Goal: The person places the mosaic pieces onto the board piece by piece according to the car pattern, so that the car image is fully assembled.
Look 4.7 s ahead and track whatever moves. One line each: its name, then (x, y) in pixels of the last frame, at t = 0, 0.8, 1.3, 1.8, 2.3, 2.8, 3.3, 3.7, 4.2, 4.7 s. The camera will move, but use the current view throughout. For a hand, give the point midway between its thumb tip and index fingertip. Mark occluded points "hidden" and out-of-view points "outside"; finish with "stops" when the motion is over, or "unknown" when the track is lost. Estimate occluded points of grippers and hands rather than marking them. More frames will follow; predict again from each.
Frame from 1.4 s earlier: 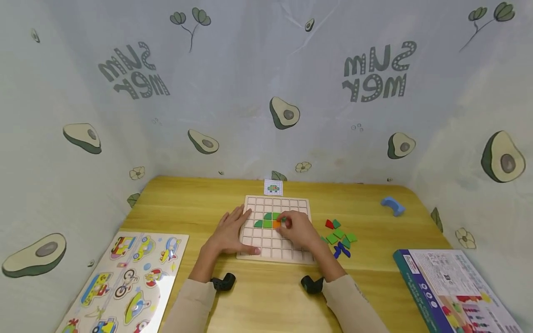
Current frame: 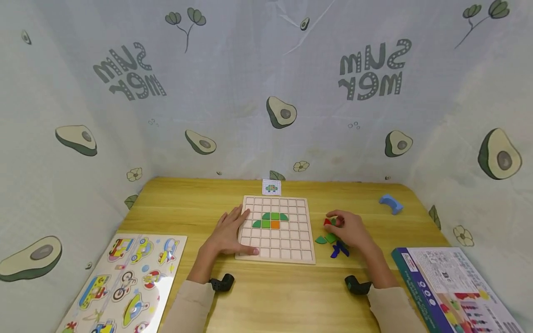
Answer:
red tile: (327, 222) (328, 222) (321, 221) (303, 222) (286, 224) stops
right hand: (336, 223) (339, 226) (332, 224) (313, 225) (296, 228) (293, 226) (294, 226) (298, 224) (327, 221) (345, 221)

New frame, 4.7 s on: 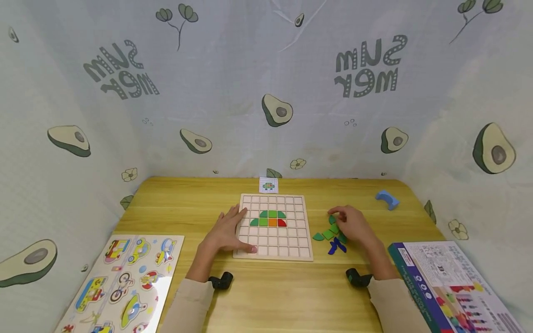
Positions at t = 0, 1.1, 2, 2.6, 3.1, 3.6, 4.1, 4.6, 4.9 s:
dark green curved tile: (332, 219) (335, 218) (312, 219) (292, 221) stops
right hand: (342, 218) (345, 220) (323, 222) (302, 224) (300, 225) (301, 224) (319, 224) (330, 232) (331, 237)

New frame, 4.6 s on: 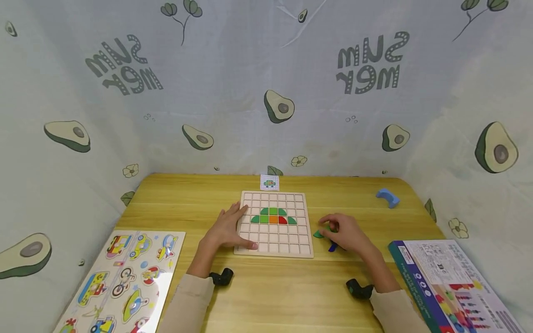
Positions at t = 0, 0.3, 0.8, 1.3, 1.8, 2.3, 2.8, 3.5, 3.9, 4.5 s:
dark green curved tile: (318, 235) (319, 234) (320, 230) (319, 224) (301, 221) (280, 222) (263, 224) (256, 225) stops
right hand: (330, 229) (331, 235) (333, 234) (331, 227) (312, 224) (290, 226) (273, 228) (265, 228) (266, 228) (272, 228)

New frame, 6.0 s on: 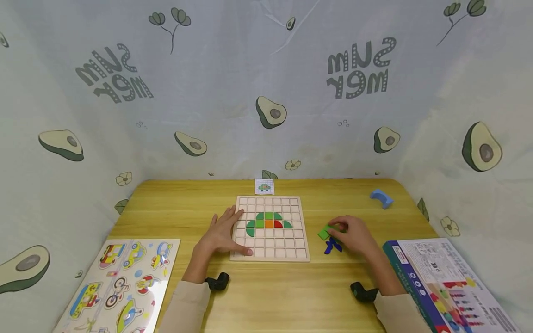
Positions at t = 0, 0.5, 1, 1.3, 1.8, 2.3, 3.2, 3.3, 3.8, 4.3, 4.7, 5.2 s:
light green square tile: (328, 228) (329, 227) (330, 226) (326, 224) (313, 223) (296, 223) (264, 231) stops
right hand: (339, 230) (342, 230) (342, 230) (338, 227) (325, 225) (306, 226) (275, 233) (273, 234) (269, 234) (271, 233) (286, 231) (311, 231)

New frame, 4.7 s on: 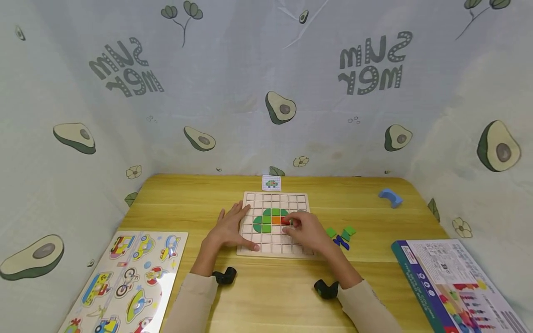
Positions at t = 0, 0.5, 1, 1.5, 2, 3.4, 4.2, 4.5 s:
light green square tile: (331, 232) (331, 232) (331, 232) (331, 231) (331, 230) (287, 226) (276, 228) (276, 229)
right hand: (293, 228) (318, 228) (338, 231) (342, 236) (344, 235) (299, 230) (287, 232) (287, 231)

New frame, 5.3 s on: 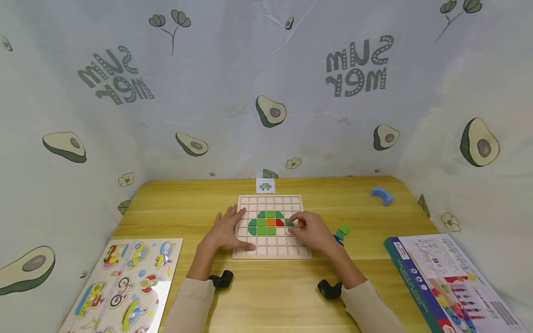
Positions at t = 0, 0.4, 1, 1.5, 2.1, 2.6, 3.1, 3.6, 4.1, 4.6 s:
light green square tile: (345, 229) (344, 229) (343, 227) (343, 226) (342, 225) (334, 221) (316, 221) (302, 224) (289, 225) (281, 229)
right hand: (299, 228) (319, 226) (344, 225) (355, 228) (354, 228) (346, 224) (328, 223) (313, 227) (300, 229) (292, 232)

